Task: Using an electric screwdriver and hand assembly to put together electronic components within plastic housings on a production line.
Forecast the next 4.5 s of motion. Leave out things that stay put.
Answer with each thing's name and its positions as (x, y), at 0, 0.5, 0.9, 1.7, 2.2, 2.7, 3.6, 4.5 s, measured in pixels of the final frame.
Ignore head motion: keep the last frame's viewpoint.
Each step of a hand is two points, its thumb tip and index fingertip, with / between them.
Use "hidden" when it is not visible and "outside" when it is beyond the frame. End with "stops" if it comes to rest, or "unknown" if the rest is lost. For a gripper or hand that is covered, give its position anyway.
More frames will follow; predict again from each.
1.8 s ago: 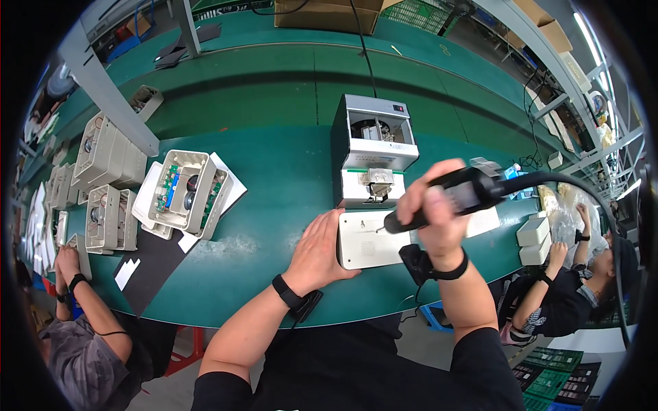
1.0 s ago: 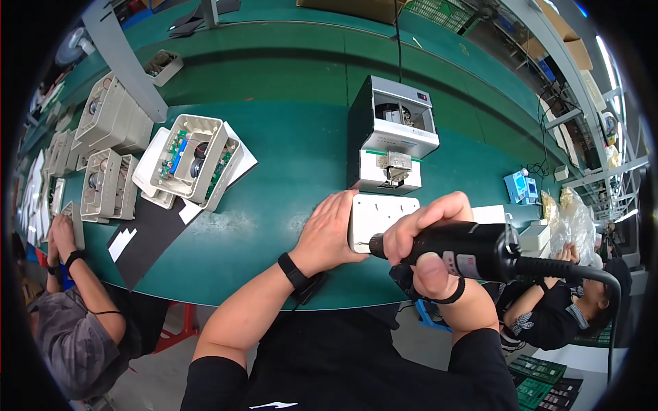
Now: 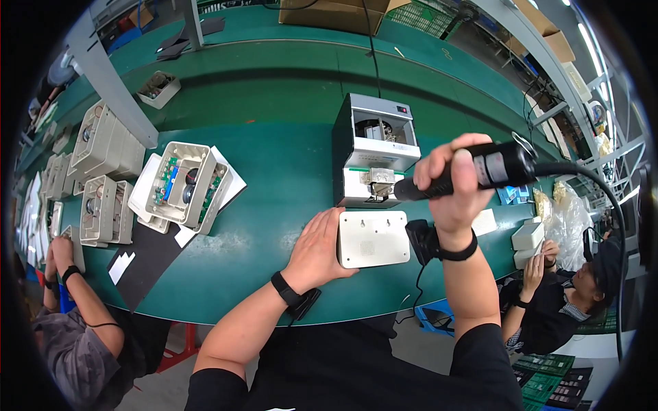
black electric screwdriver: (468, 173) (487, 195) (464, 160) (483, 245) (469, 243) (535, 280) (503, 235) (452, 175)
closed cream speaker housing: (373, 238) (378, 237) (381, 239) (379, 238) (379, 237) (443, 276) (474, 215) (482, 237)
left hand: (355, 267)/(343, 208) (351, 265)/(340, 208) (351, 267)/(341, 211) (349, 266)/(340, 209) (349, 266)/(339, 208) (411, 278)/(380, 239) (481, 214)/(456, 219) (188, 232)/(176, 218)
right hand: (456, 153)/(454, 142) (473, 169)/(468, 161) (447, 149)/(446, 142) (463, 241)/(466, 222) (447, 235)/(453, 222) (524, 267)/(524, 259) (486, 231)/(487, 230) (458, 154)/(455, 159)

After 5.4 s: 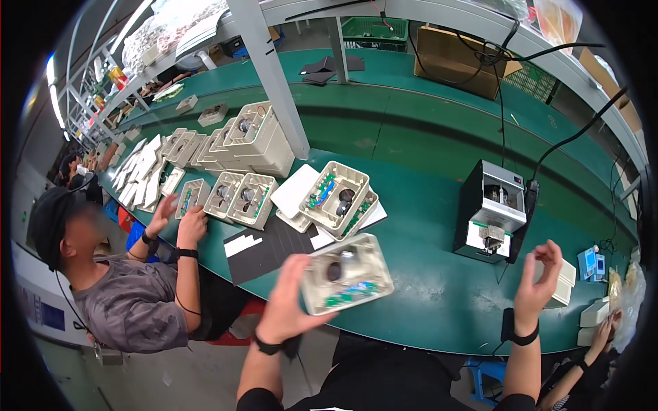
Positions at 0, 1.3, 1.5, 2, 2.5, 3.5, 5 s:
cream housing with speaker and circuit board: (345, 274) (393, 282) (393, 282) (393, 282) (431, 283) (448, 275) (448, 275)
cream lid with white panel: (294, 190) (270, 176) (269, 192) (402, 305) (451, 336) (429, 361) (421, 361)
left hand: (329, 309)/(307, 257) (284, 202)/(258, 165) (286, 229)/(263, 178) (398, 333)/(367, 262) (416, 323)/(399, 271) (411, 363)/(437, 344) (404, 363)/(422, 338)
right hand: (532, 256)/(549, 240) (507, 281)/(524, 263) (463, 287)/(470, 265) (431, 323)/(430, 318) (474, 328)/(469, 321) (476, 307)/(473, 304) (462, 307)/(465, 312)

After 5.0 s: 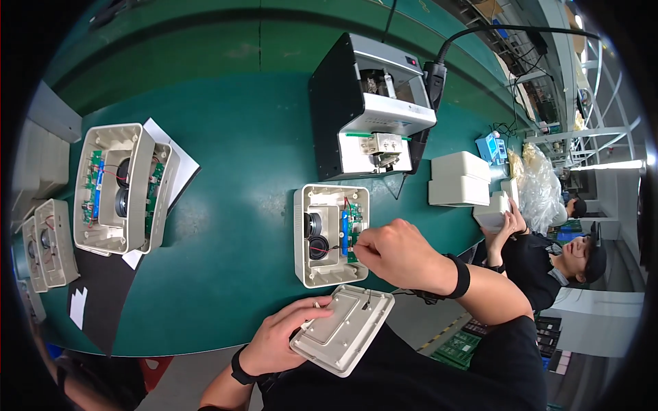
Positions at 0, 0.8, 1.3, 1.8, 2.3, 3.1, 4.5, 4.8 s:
cream housing with speaker and circuit board: (332, 234) (332, 234) (332, 234) (332, 234) (315, 233) (315, 235) (331, 257) (335, 274)
cream lid with white panel: (342, 329) (346, 335) (364, 256) (394, 221) (345, 240) hidden (332, 274) (334, 296)
left hand: (326, 345)/(331, 313) (327, 351)/(332, 316) (364, 265)/(337, 268) (358, 271)/(333, 240) (338, 286)/(333, 283) (346, 280)/(333, 278) (330, 272)/(295, 215) (339, 307)/(283, 239)
right hand: (362, 249)/(368, 253) (360, 250)/(368, 251) (390, 296)/(372, 220) (397, 283)/(387, 179) (361, 290)/(348, 202) unknown

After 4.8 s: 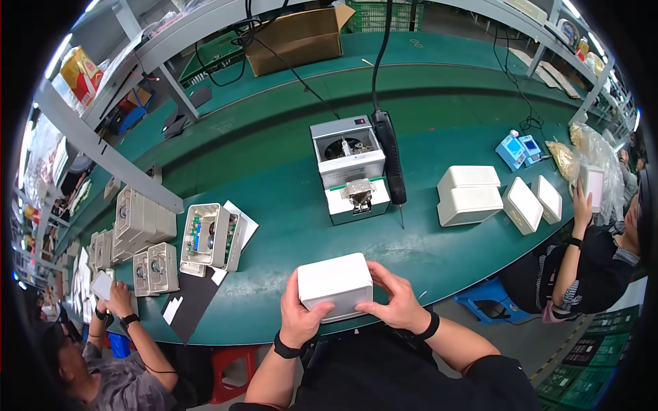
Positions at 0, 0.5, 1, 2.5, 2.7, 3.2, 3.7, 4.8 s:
cream housing with speaker and circuit board: (335, 285) (288, 246) (288, 195) (284, 199) stops
cream lid with white panel: (338, 302) (288, 240) (287, 190) (282, 195) stops
cream lid with short wire: (192, 267) (192, 267) (192, 267) (377, 249) (392, 255) (373, 259) (407, 255) (393, 246)
cream housing with speaker and circuit board: (206, 235) (206, 235) (206, 235) (206, 235) (206, 235) (206, 235) (266, 261) (290, 267)
left hand: (331, 305)/(308, 265) (276, 264)/(270, 251) (210, 272)/(179, 260) (224, 263)/(174, 241) (188, 272)/(159, 265) (214, 270)/(178, 253) (273, 300)/(223, 261) (236, 294)/(221, 286)
right hand: (357, 306)/(362, 260) (297, 248)/(308, 214) (286, 184)/(303, 163) (377, 281)/(359, 225) (395, 281)/(380, 231) (372, 284)/(362, 236) (400, 281)/(397, 233) (405, 241)/(402, 241)

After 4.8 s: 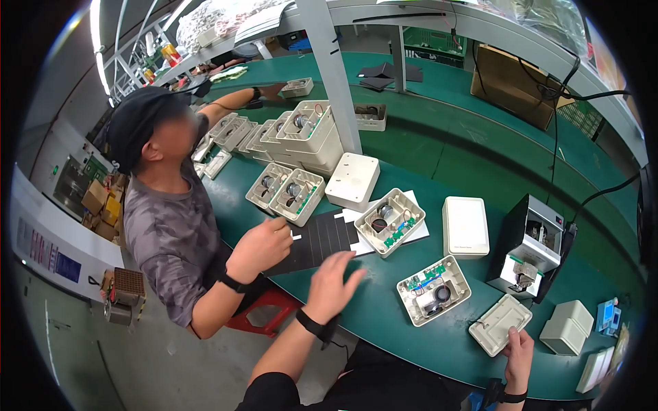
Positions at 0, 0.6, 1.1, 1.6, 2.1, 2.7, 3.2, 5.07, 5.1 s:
cream lid with short wire: (501, 325) (497, 325) (494, 326) (495, 323) (495, 324) (519, 319) stops
cream housing with speaker and circuit board: (434, 290) (434, 290) (434, 290) (434, 290) (434, 290) (434, 290) (434, 290) (452, 315) (452, 315)
small black adhesive strip: hidden hidden (349, 231) (347, 225) (345, 224) (441, 315) (463, 329) (457, 314) (456, 315)
left hand: (364, 273)/(356, 256) (353, 243)/(353, 233) (349, 243)/(346, 244) (350, 241)/(347, 243) (345, 236)/(341, 237) (425, 310)/(433, 309) (412, 322)/(412, 279) (442, 331)/(449, 316) (441, 330)/(448, 316)
right hand: (513, 328)/(507, 325) (502, 346)/(514, 341) (497, 347)/(509, 339) (498, 345)/(506, 339) (496, 346)/(508, 338) (447, 331)/(446, 319) (468, 329)/(469, 323) (466, 317)/(468, 313) (464, 317)/(466, 313)

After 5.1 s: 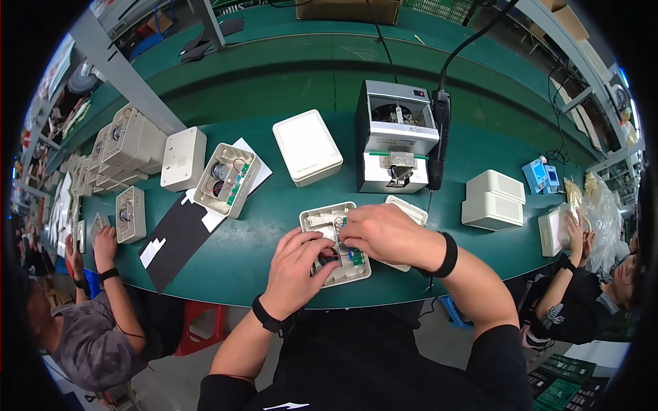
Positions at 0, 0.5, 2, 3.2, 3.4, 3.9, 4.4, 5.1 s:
cream housing with speaker and circuit board: (335, 245) (335, 237) (353, 247) (334, 244) stops
left hand: (333, 265)/(329, 248) (333, 255)/(328, 245) (344, 263)/(344, 260) (331, 248)/(330, 241) (331, 245)/(329, 240) (330, 246)/(329, 239) (330, 248)/(328, 241) (332, 259)/(334, 254)
right hand: (347, 241)/(348, 235) (343, 245)/(347, 242) (370, 274)/(355, 261) (344, 249)/(344, 245) (345, 248)/(348, 244) (345, 248)/(349, 243) (349, 248)/(345, 242) (354, 261)/(351, 255)

